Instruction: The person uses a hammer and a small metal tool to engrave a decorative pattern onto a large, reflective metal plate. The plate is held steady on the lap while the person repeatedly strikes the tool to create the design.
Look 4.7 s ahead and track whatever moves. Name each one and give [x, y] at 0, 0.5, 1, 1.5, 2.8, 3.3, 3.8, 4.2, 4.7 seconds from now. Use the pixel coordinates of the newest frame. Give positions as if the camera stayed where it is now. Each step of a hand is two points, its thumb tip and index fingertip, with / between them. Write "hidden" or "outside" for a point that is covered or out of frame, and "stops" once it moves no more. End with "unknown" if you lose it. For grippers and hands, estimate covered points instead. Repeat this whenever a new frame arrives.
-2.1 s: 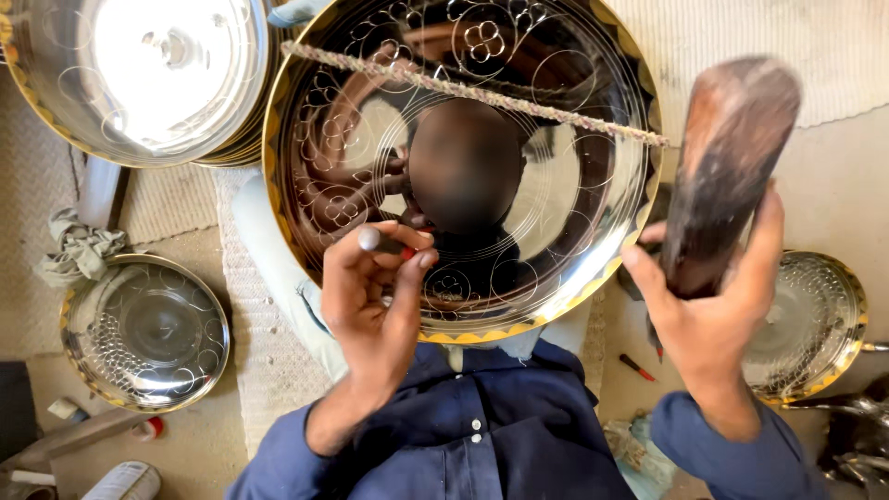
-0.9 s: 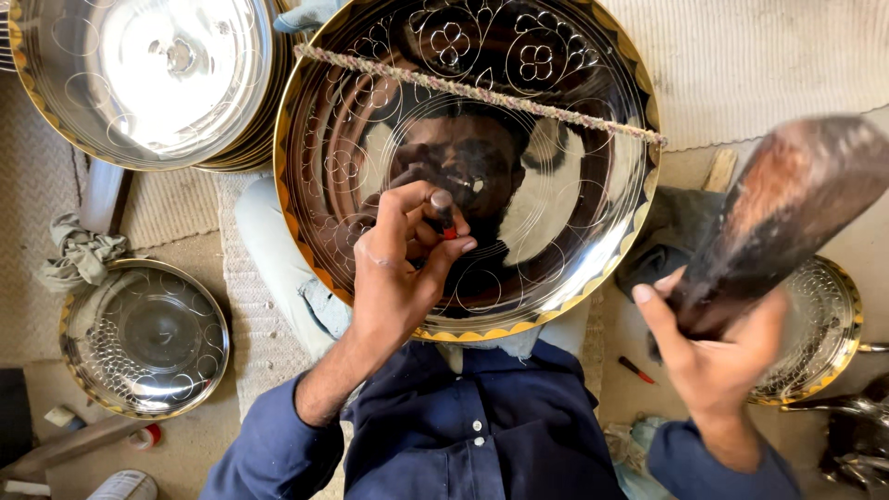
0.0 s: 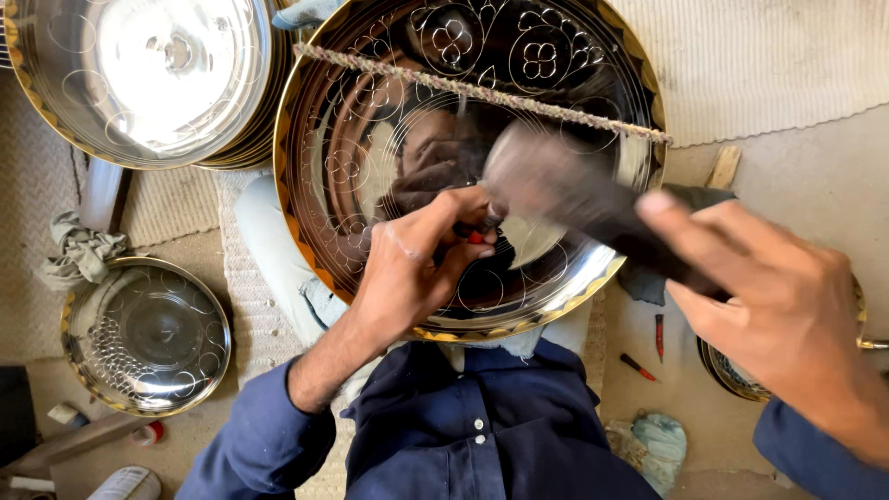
dark wooden mallet: [604, 211] [637, 244] [664, 252] [639, 256] [561, 199] [565, 188] [695, 193] [695, 201] [666, 317]
small metal chisel with red band: [483, 226] [509, 239] [520, 255] [509, 234] [440, 232] [443, 239] [420, 248] [412, 257] [470, 243]
left hand: [479, 247]/[485, 198] [489, 257]/[522, 215] [477, 269]/[532, 232] [490, 253]/[520, 214] [452, 246]/[435, 204] [457, 253]/[437, 218] [445, 261]/[413, 236] [426, 246]/[411, 238] [476, 273]/[474, 219]
right hand: [675, 283]/[654, 193] [651, 303]/[689, 225] [655, 306]/[709, 240] [658, 306]/[688, 245] [672, 259]/[605, 161] [694, 238]/[650, 148] [626, 260]/[708, 188] [611, 264]/[704, 212] [582, 315]/[643, 280]

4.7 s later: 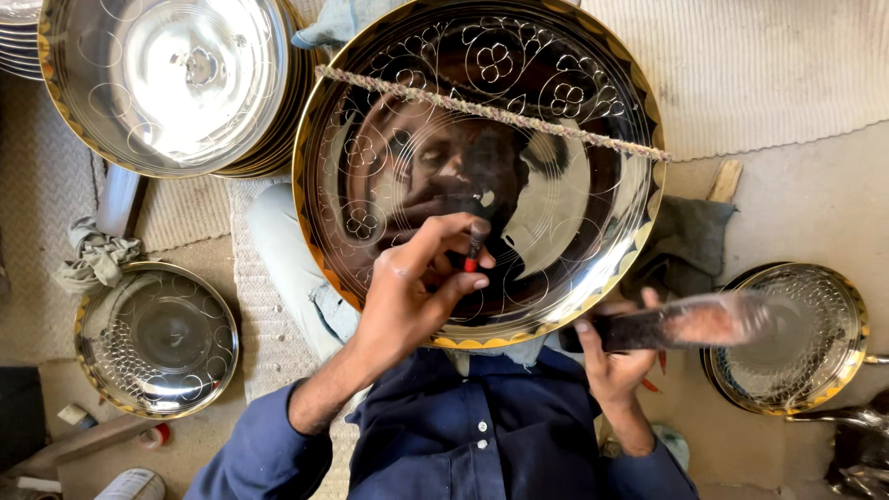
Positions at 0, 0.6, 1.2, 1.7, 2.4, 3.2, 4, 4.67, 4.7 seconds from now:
dark wooden mallet: [667, 325] [743, 305] [781, 372] [620, 282] [606, 178] [586, 201] [566, 222] [638, 266] [607, 283]
small metal chisel with red band: [474, 249] [512, 268] [517, 270] [521, 275] [464, 252] [440, 258] [459, 252] [517, 265] [512, 273]
left hand: [479, 278]/[478, 225] [484, 287]/[530, 244] [491, 291]/[542, 245] [492, 293]/[540, 250] [457, 276]/[465, 230] [464, 273]/[434, 238] [472, 275]/[456, 228] [497, 288]/[536, 243] [496, 289]/[539, 245]
right hand: [584, 322]/[644, 289] [643, 347]/[711, 316] [681, 359]/[822, 341] [629, 340]/[662, 278] [654, 266]/[667, 161] [672, 233]/[583, 171] [655, 278]/[601, 193] [644, 339]/[653, 264] [643, 345]/[648, 274]

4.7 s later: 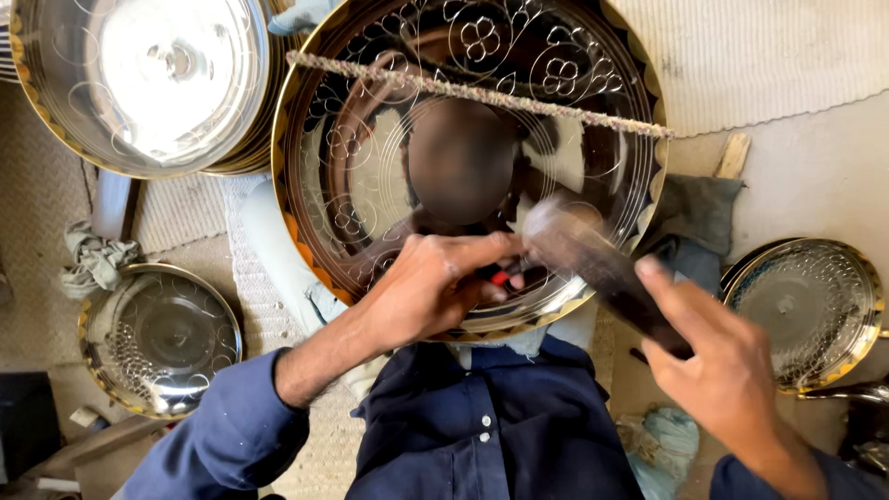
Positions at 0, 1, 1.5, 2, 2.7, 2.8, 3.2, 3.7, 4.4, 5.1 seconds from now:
dark wooden mallet: [608, 275] [670, 350] [664, 338] [659, 328] [640, 326] [639, 311] [620, 242] [556, 169] [565, 193] [551, 185]
small metal chisel with red band: [508, 271] [533, 270] [495, 253] [537, 299] [533, 300] [529, 290] [507, 256] [434, 242] [422, 242] [446, 240]
left hand: [493, 287]/[535, 241] [492, 291]/[559, 261] [484, 276]/[511, 230] [501, 303]/[569, 290] [499, 302]/[568, 289] [498, 298]/[563, 276] [469, 274]/[520, 227] [450, 261]/[433, 218] [451, 256]/[412, 227] [464, 260]/[441, 214]
right hand: [647, 337]/[650, 265] [601, 379]/[669, 347] [640, 485]/[656, 453] [604, 366]/[676, 330] [621, 356]/[664, 334] [622, 352]/[673, 312] [652, 303]/[668, 230] [657, 239]/[614, 137] [692, 225]/[585, 152] [666, 244]/[592, 155]

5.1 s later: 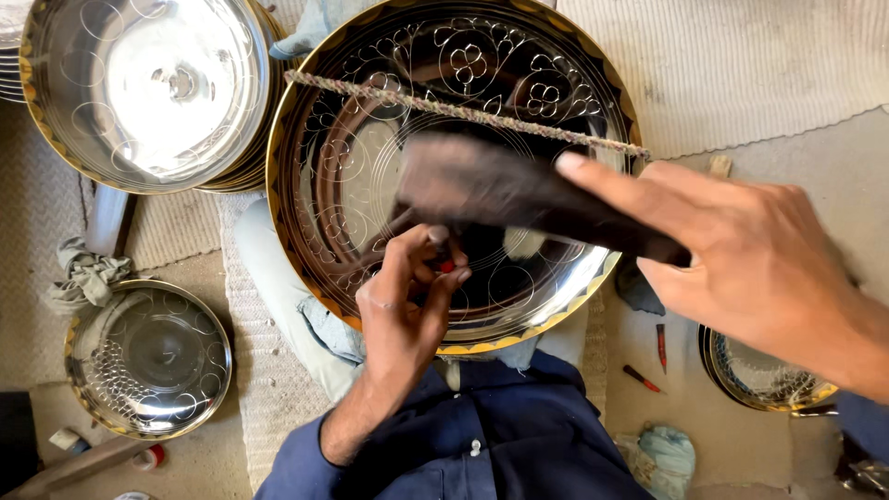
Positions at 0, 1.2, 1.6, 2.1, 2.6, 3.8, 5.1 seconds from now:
dark wooden mallet: [542, 199] [595, 300] [611, 283] [699, 152] [593, 213] [621, 357] [693, 365]
small metal chisel with red band: [442, 251] [513, 293] [459, 250] [439, 262] [477, 256] [542, 318] [522, 313]
left hand: [459, 270]/[437, 225] [496, 308]/[544, 273] [469, 273]/[469, 229] [459, 278]/[431, 242] [480, 285]/[480, 239] [504, 323]/[575, 313] [487, 315]/[548, 301]
right hand: [652, 257]/[580, 171] [628, 347]/[632, 292] [623, 332]/[656, 275] [660, 258]/[724, 166] [654, 277]/[629, 182] [606, 387]/[661, 363] [621, 365]/[687, 354]

